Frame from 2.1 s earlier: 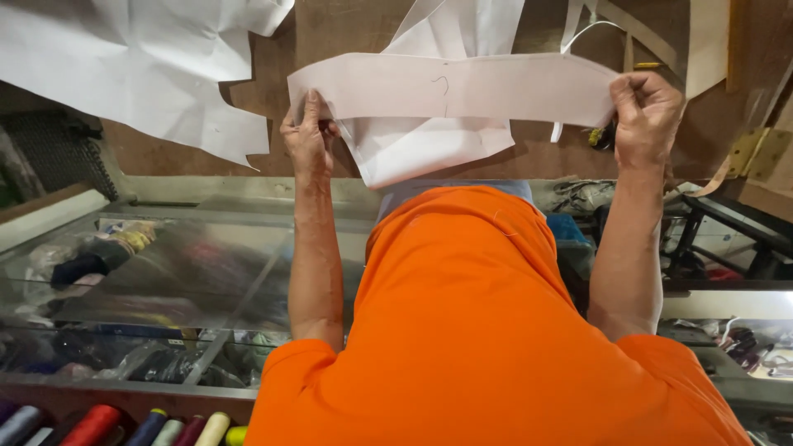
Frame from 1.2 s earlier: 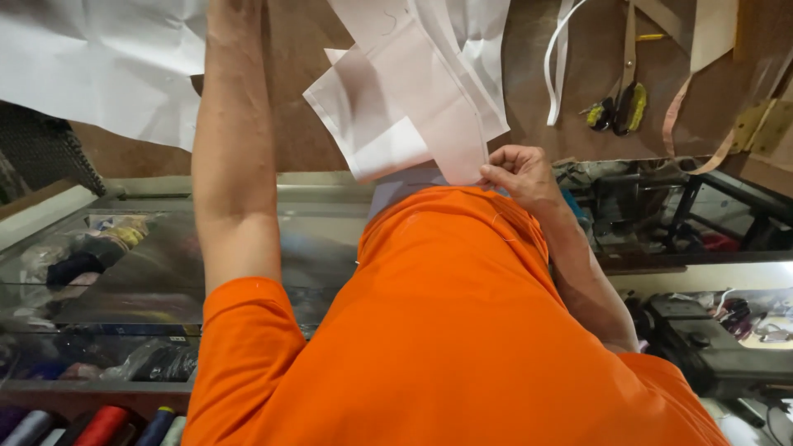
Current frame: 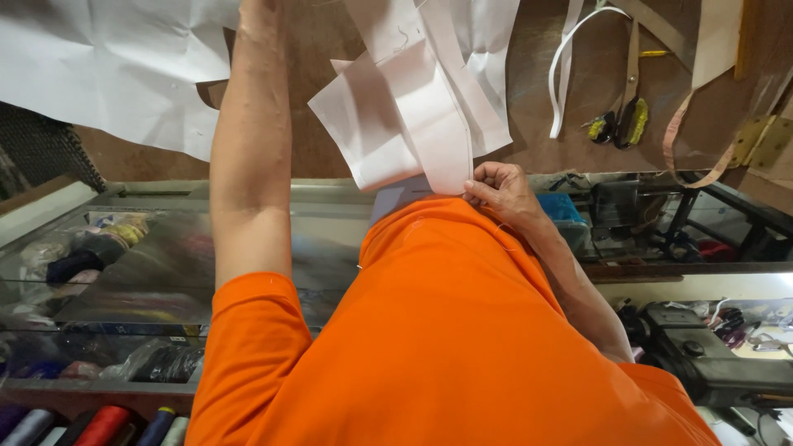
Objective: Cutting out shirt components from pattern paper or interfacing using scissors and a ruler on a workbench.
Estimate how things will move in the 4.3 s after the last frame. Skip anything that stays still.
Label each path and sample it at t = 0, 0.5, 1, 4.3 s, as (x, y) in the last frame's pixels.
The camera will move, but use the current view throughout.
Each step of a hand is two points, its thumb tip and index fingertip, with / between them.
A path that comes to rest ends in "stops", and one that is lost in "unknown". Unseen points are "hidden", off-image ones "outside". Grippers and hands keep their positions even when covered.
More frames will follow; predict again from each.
white collar-shaped interfacing strip: (404, 52) (406, 58) (419, 79) (387, 54)
left hand: outside (342, 59)/(337, 53) (393, 95)/(393, 111) (367, 12)/outside
right hand: (461, 184)/(467, 187) (462, 188)/(467, 192) (471, 199)/(475, 206) (422, 123)/(436, 130)

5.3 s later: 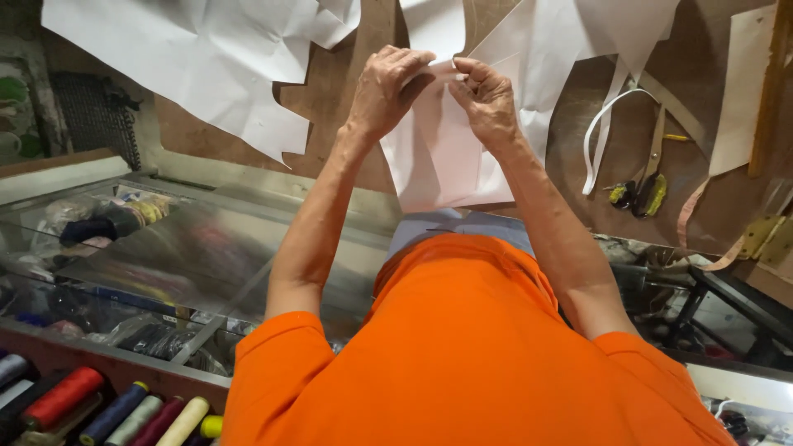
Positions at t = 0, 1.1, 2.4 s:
white collar-shaped interfacing strip: (437, 56) (421, 102) (422, 75)
left hand: (434, 75)/(433, 57) (425, 94)/(442, 77) (386, 28)/(415, 35)
right hand: (450, 84)/(452, 61) (467, 158)/(469, 171) (462, 132)/(468, 140)

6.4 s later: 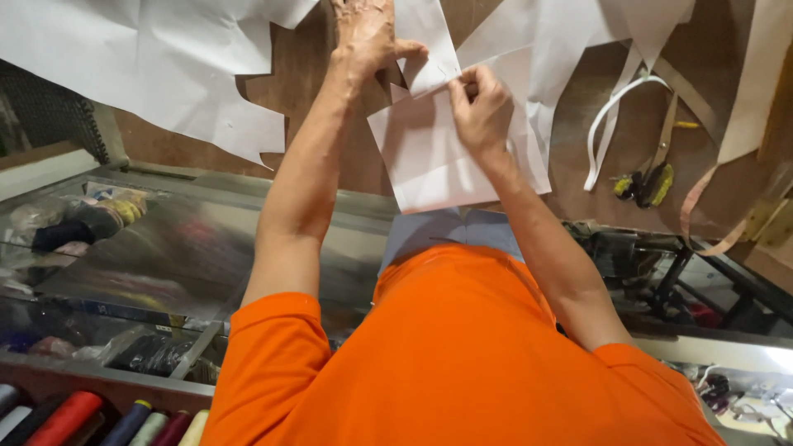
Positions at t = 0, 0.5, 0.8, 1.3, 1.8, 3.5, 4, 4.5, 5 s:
white collar-shaped interfacing strip: (419, 31) (413, 20) (409, 14) (418, 9) (415, 21) hidden (408, 42) (415, 21) (413, 12)
yellow wooden ruler: (778, 74) (778, 74) (778, 74) (772, 103) (769, 120) (451, 53) (454, 57) (524, 58) (524, 58)
folded pale pink fabric piece: (436, 149) (465, 155) (477, 176) stops
right hand: (453, 84)/(459, 88) (454, 176)/(469, 131) (540, 166)/(553, 138) (750, 104)/outside (751, 109)/(777, 95) (458, 116)/(472, 84) (460, 116)/(473, 86) (594, 144)/(570, 131) (707, 123)/(730, 103)

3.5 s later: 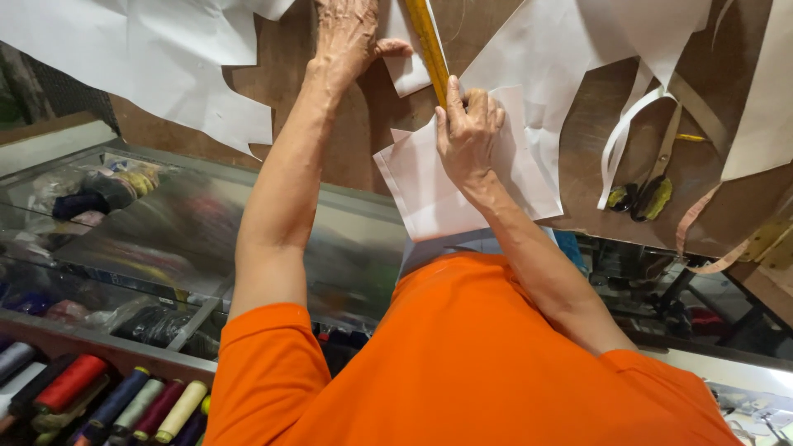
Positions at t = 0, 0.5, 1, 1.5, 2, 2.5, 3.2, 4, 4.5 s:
white collar-shaped interfacing strip: hidden (394, 26) (397, 5) outside (414, 24) (406, 18) (408, 16) (406, 27) (409, 38)
yellow wooden ruler: (428, 43) (430, 48) (486, 59) stops
curved metal ruler: (696, 109) (696, 109) (696, 109) (696, 109) (708, 120) outside (472, 21) (435, 46) (438, 52)
folded pale pink fabric piece: (446, 180) (446, 180) (446, 180) (446, 180) (446, 180) (446, 180) (465, 159) (480, 157) (480, 157)
right hand: (442, 108)/(454, 76) (443, 109)/(455, 78) (566, 153)/(546, 136) (711, 129)/(738, 110) (724, 158)/(728, 151) (786, 131)/outside (477, 80)/(484, 47) (452, 123)/(458, 96) (456, 121)/(460, 96)

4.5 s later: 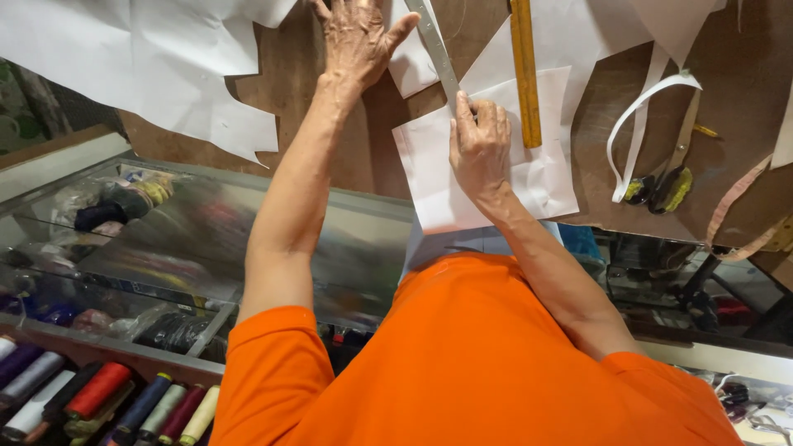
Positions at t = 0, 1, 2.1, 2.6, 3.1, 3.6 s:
white collar-shaped interfacing strip: (406, 37) (402, 21) (403, 25) (405, 30) (402, 22) (407, 23)

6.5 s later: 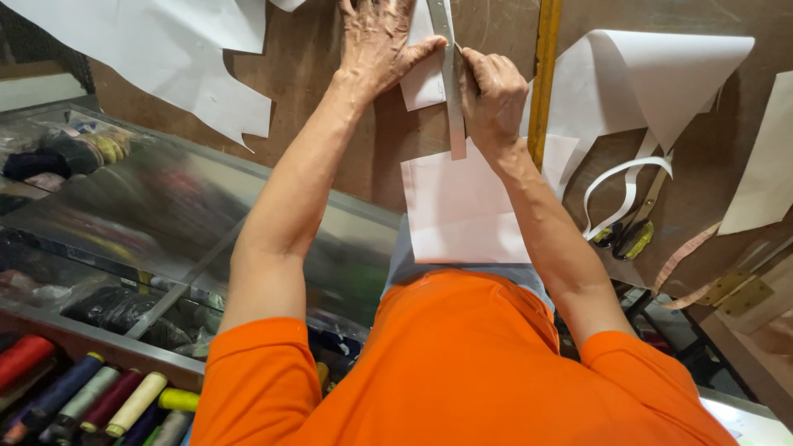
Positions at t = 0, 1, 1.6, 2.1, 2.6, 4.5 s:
white collar-shaped interfacing strip: hidden (419, 31) (420, 27) (420, 31) (418, 26) (424, 68)
curved metal ruler: (449, 52) (444, 48) (442, 45) (440, 51) (439, 41) (540, 75)
right hand: (458, 59)/(463, 51) (451, 42)/(457, 36) (456, 29)/(454, 23) unknown

